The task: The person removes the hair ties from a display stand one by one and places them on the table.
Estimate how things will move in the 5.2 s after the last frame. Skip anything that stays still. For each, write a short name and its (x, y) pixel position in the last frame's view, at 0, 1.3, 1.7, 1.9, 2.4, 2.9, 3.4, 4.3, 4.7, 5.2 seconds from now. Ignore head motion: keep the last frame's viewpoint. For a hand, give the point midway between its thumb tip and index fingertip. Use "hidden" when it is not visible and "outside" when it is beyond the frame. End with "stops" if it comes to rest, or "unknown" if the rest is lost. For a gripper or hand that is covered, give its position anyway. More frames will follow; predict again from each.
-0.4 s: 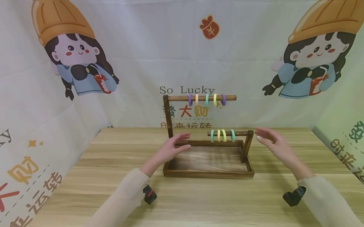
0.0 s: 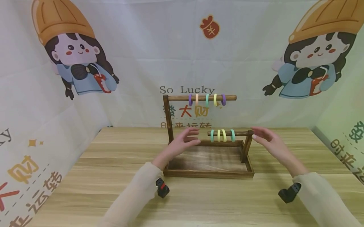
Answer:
mint green hair tie: (212, 136) (212, 134) (210, 133) (209, 133) (199, 134) (195, 141) (188, 148) (178, 160) (172, 170) (164, 183)
left hand: (194, 133) (210, 132) (209, 133) (208, 132) (198, 134) (194, 139) (188, 146) (181, 159) (175, 168) (168, 180)

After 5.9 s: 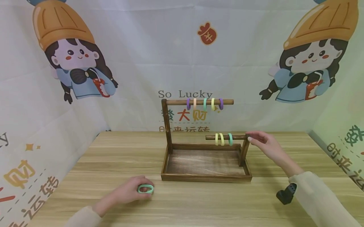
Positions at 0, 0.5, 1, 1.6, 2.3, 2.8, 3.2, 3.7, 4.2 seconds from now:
mint green hair tie: (146, 189) (139, 188) stops
left hand: (152, 186) (145, 185) (144, 185) (154, 178) (176, 171) (187, 163) (192, 153) (195, 141) (203, 134)

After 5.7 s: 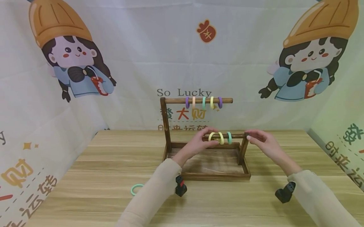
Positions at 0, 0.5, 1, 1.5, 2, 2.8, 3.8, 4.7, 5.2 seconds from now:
yellow hair tie: (212, 136) (209, 136) (208, 138) (209, 139) (203, 138) (195, 143) (187, 161) (174, 186) (164, 191)
left hand: (212, 135) (209, 133) (207, 132) (205, 132) (200, 132) (193, 136) (187, 158) (175, 181) (167, 186)

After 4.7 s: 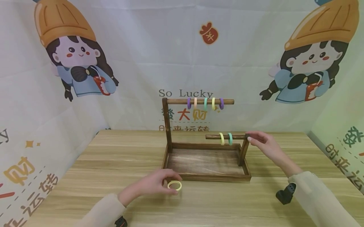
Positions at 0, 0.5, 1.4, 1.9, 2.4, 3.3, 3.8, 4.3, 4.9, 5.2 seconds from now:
yellow hair tie: (175, 185) (165, 190) (159, 188) stops
left hand: (176, 181) (168, 186) (162, 184) (166, 177) (184, 167) (193, 139) (200, 136) (211, 134) (217, 134) (217, 135)

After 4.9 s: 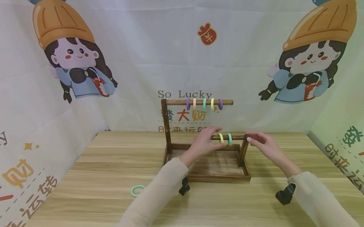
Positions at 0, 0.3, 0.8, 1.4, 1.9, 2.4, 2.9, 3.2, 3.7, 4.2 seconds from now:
yellow hair tie: (221, 138) (221, 138) (215, 136) (207, 136) (202, 138) (197, 141) (197, 147) (197, 150) (196, 158) (194, 170)
left hand: (217, 134) (217, 136) (211, 134) (204, 134) (200, 136) (196, 139) (195, 144) (195, 148) (194, 156) (191, 167)

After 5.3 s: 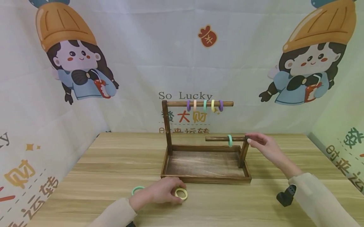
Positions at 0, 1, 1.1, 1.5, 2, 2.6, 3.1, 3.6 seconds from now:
left hand: (180, 189) (187, 180) (190, 177) (194, 162) (193, 149) (193, 143) (197, 138) (204, 133)

